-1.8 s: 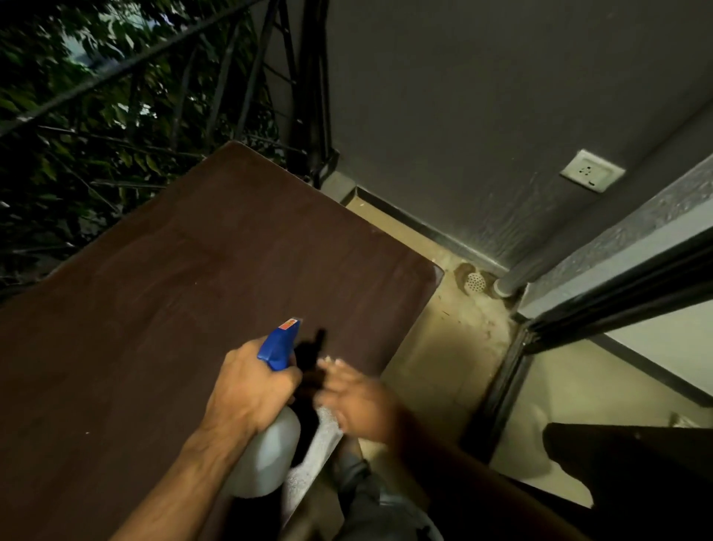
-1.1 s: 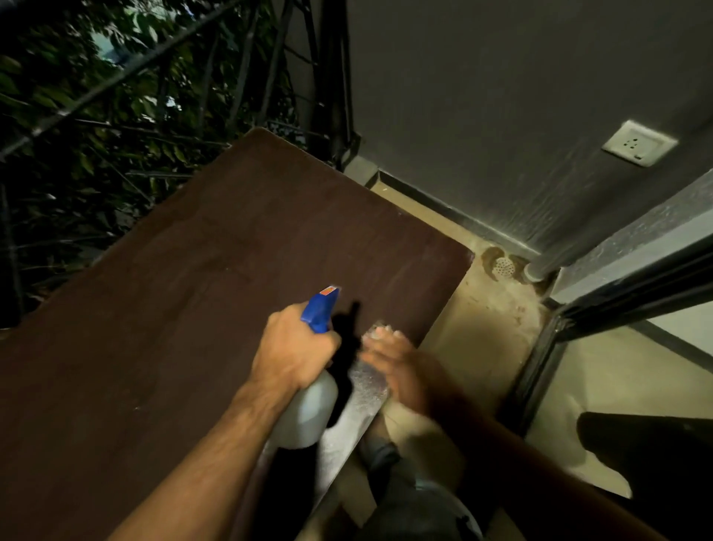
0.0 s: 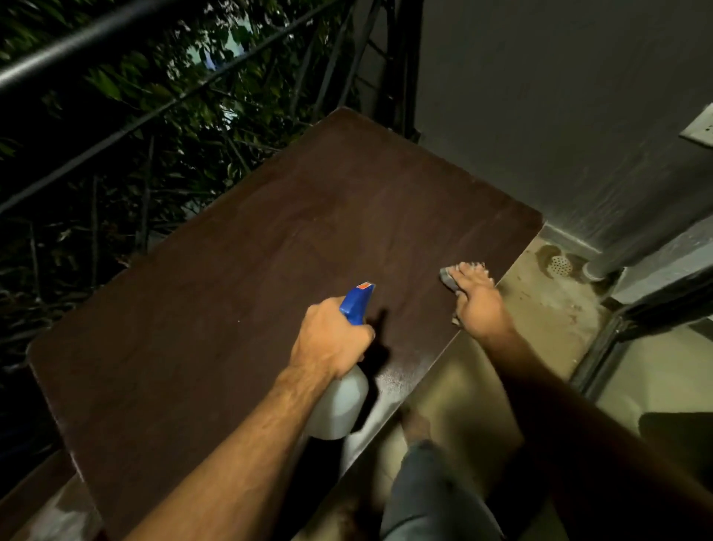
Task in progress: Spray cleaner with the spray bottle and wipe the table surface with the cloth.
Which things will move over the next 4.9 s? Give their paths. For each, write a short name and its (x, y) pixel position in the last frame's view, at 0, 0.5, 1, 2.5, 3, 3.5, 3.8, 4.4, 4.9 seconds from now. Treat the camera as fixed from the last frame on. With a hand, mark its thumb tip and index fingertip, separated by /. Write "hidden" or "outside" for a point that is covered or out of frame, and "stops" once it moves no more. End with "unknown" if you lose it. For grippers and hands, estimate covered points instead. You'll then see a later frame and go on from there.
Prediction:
white spray bottle with blue nozzle: (340, 376) (283, 416) (252, 440) outside (133, 508) (175, 392) (189, 395) (201, 396) (191, 403)
checked cleaning cloth: (459, 280) (372, 348) (334, 380) hidden (259, 353) (235, 328) (229, 305) (351, 221) (246, 311)
left hand: (355, 338)/(354, 339) (291, 368)/(284, 372) (255, 389)/(247, 394) (118, 497)/(122, 497) (142, 432)/(139, 438) (171, 341)/(172, 343) (185, 347)/(181, 350) (200, 347)/(197, 347) (188, 353)/(179, 361)
right hand: (460, 298)/(451, 274) (388, 376)/(362, 355) (337, 412)/(321, 393) unknown

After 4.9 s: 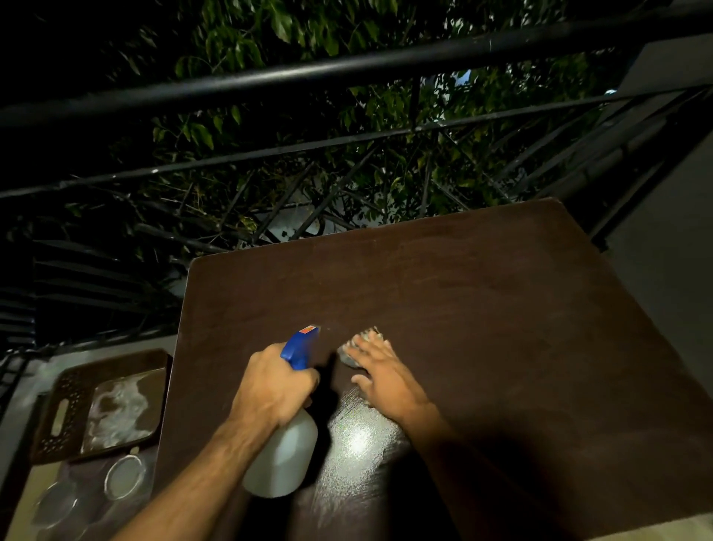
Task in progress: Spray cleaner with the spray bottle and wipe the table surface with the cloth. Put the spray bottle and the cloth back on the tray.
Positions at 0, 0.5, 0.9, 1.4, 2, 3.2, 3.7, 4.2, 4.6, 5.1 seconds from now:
white spray bottle with blue nozzle: (283, 427) (294, 393) (259, 362) (162, 354) (45, 379) hidden hidden (97, 410) (78, 411) (76, 413)
checked cleaning cloth: (359, 349) (371, 319) (354, 288) (254, 263) (134, 285) (149, 382) (161, 389) (148, 390) (151, 401) (151, 401)
left hand: (304, 375)/(295, 381) (304, 351)/(299, 352) (255, 316)/(254, 322) (143, 310)/(144, 314) (13, 341)/(16, 342) unknown
right hand: (356, 373)/(347, 339) (379, 334)/(366, 304) (357, 308)/(346, 275) (253, 283)/(243, 247) (122, 306)/(114, 272) (128, 390)/(130, 367) (147, 400)/(149, 377) (118, 392)/(137, 382) (89, 405)/(116, 391) (83, 443)/(120, 419)

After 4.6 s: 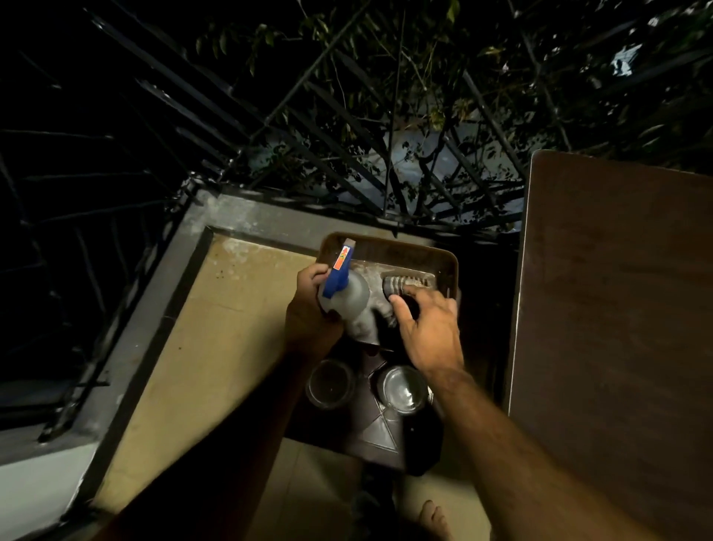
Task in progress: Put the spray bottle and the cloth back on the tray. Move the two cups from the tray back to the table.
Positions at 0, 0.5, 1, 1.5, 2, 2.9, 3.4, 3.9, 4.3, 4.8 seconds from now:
small steel cup: (330, 385) (330, 385) (330, 385) (333, 380) (333, 380) (332, 376) (385, 347) (581, 269) outside outside
small steel cup: (403, 389) (403, 389) (403, 389) (402, 391) (403, 390) (415, 395) (518, 351) outside outside outside
left hand: (341, 313)/(326, 271) (347, 345)/(317, 306) (351, 388)/(317, 344) (360, 399)/(324, 357) (359, 395)/(327, 358) (357, 379)/(332, 361) (423, 388)/(389, 316) (626, 310)/(584, 228) outside outside
right hand: (396, 295)/(406, 286) (405, 345)/(425, 327) (384, 393)/(418, 363) (374, 414)/(423, 361) (382, 413)/(415, 367) (388, 416)/(414, 374) (482, 393)/(529, 318) outside outside outside

